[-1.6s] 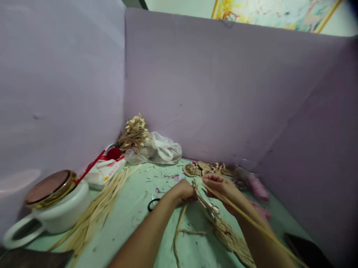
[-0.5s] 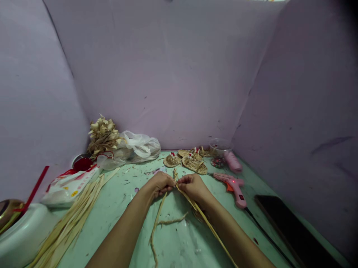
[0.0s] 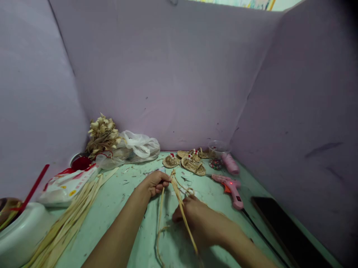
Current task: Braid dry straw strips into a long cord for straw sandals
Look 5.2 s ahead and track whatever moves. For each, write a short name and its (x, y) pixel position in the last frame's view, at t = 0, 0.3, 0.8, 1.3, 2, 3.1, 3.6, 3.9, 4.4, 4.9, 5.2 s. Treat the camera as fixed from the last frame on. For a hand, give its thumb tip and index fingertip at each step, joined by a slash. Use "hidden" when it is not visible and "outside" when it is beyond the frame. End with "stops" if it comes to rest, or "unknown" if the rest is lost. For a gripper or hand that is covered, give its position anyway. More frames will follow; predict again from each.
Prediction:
long straw strip: (184, 214) (185, 214) (183, 210) (184, 211) (188, 218) (194, 222) (193, 223) (187, 223) (173, 221) (173, 224) (173, 225)
long twisted straw piece: (158, 249) (238, 249) (184, 149) (186, 167) (187, 173) (187, 173) (187, 173) hidden hidden hidden hidden
short twisted straw piece: (167, 228) (187, 177) (207, 125) hidden hidden hidden hidden hidden hidden hidden hidden
left hand: (172, 179)/(169, 181) (170, 180)/(168, 181) (172, 182)/(170, 183) (173, 185)/(170, 185) (174, 185)/(171, 187) (176, 188)/(173, 190) (176, 188)/(175, 191) stops
right hand: (188, 229)/(182, 232) (219, 214)/(216, 227) (196, 143)/(192, 144) (194, 153)/(193, 152) (178, 190)/(179, 192) (178, 187)/(179, 193) (178, 191)/(182, 194) (180, 189)/(181, 195) (177, 184)/(179, 186) (180, 188)/(181, 187) (179, 188)/(180, 189)

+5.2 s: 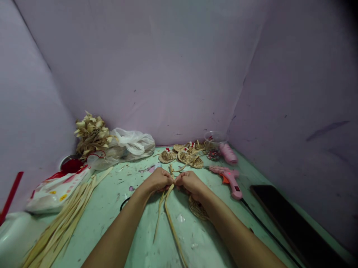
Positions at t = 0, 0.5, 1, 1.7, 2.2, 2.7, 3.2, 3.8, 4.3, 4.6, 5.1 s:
braided straw cord with loose ends: (172, 178) (172, 179) (172, 172) (172, 179) (172, 179) (172, 178) (172, 177) (172, 179) (172, 180) (171, 171) (173, 177)
long straw strip: (171, 221) (171, 222) (174, 237) (170, 230) (160, 226) (159, 226) (159, 227) (153, 226) (147, 224) (169, 235) (185, 225)
right hand: (175, 183)/(176, 184) (176, 183)/(177, 183) (179, 186)/(176, 185) (175, 184)/(174, 185) (175, 185)/(173, 186) (178, 184)/(178, 186) (176, 190)/(176, 192) (175, 185)/(176, 188) (177, 187)/(176, 189) (177, 187)/(175, 186) (176, 185)/(174, 185)

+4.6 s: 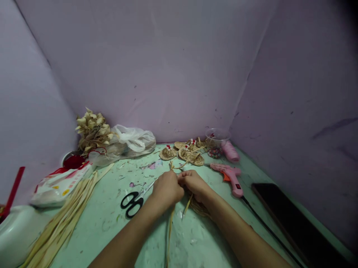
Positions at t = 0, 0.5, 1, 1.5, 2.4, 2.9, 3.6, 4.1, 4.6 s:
braided straw cord with loose ends: (171, 167) (173, 174) (173, 174) (172, 174) (172, 177) (172, 182) (171, 181) stops
long straw strip: (169, 231) (185, 221) (198, 236) (210, 229) (195, 227) (198, 230) (198, 228) (198, 226) (197, 223)
wide pale straw strip: hidden hidden hidden hidden hidden hidden hidden (67, 211) (106, 187)
left hand: (177, 188)/(176, 188) (175, 180)/(177, 180) (175, 185)/(174, 184) (174, 182)/(168, 182) (171, 185)/(171, 186) (133, 163)/(132, 165) (105, 175)/(107, 167) (108, 175)/(109, 174) (152, 163)/(155, 162)
right hand: (178, 184)/(175, 183) (176, 182)/(175, 181) (182, 184)/(179, 184) (180, 189)/(175, 192) (175, 185)/(175, 187) stops

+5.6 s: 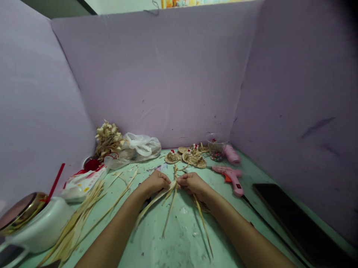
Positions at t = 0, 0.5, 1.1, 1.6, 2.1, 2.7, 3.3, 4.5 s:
wide pale straw strip: (154, 201) (160, 201) (171, 208) (191, 204) (196, 206) (205, 211) (210, 217) (194, 226)
left hand: (168, 188)/(170, 187) (175, 183)/(178, 186) (176, 184)/(175, 185) (181, 181)/(175, 185) (179, 185)/(177, 185) (178, 183)/(176, 185) (177, 186)/(172, 185) (173, 186)/(173, 187)

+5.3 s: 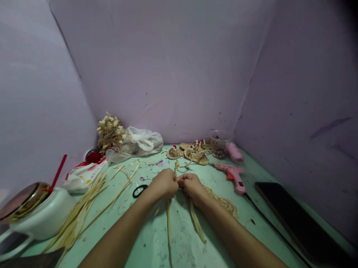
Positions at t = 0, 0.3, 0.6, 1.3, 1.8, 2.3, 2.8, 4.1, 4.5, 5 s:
wide pale straw strip: (196, 220) (197, 219) (198, 219) (206, 217) (205, 217) (206, 218) (207, 216) (166, 216) (171, 217) (167, 234)
left hand: (174, 188)/(176, 191) (175, 188)/(174, 191) (173, 180)/(176, 182) (177, 184)/(176, 188) (176, 185)/(177, 186) (176, 186)/(176, 187) (179, 184)/(178, 187) (176, 184)/(173, 185) (174, 186)/(174, 188) (179, 193)/(178, 191)
right hand: (178, 183)/(177, 183) (177, 183)/(177, 184) (176, 184)/(175, 185) (180, 184)/(179, 185) (180, 185)/(178, 187) (180, 187)/(177, 187) (180, 186)/(178, 186) (183, 176)/(182, 178) (178, 185)/(178, 188) (181, 186)/(179, 186)

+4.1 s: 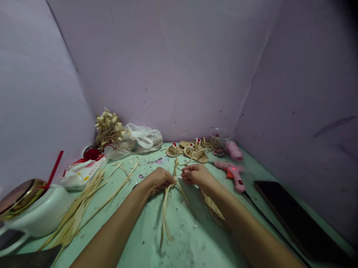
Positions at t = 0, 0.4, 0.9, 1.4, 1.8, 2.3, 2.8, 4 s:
wide pale straw strip: (165, 214) (170, 214) (166, 231) (165, 211) (164, 215) (167, 215) (164, 211) (182, 218)
left hand: (175, 182)/(172, 183) (173, 184)/(174, 186) (178, 190)/(178, 188) (174, 180)/(177, 182) (175, 186)/(174, 186) (175, 184)/(172, 185) (176, 183)/(171, 183) unknown
right hand: (183, 174)/(181, 176) (178, 183)/(177, 186) (180, 184)/(178, 184) (177, 185)/(177, 183) (181, 185)/(177, 186) (177, 191)/(175, 190) (180, 178)/(180, 179) (180, 187)/(179, 188)

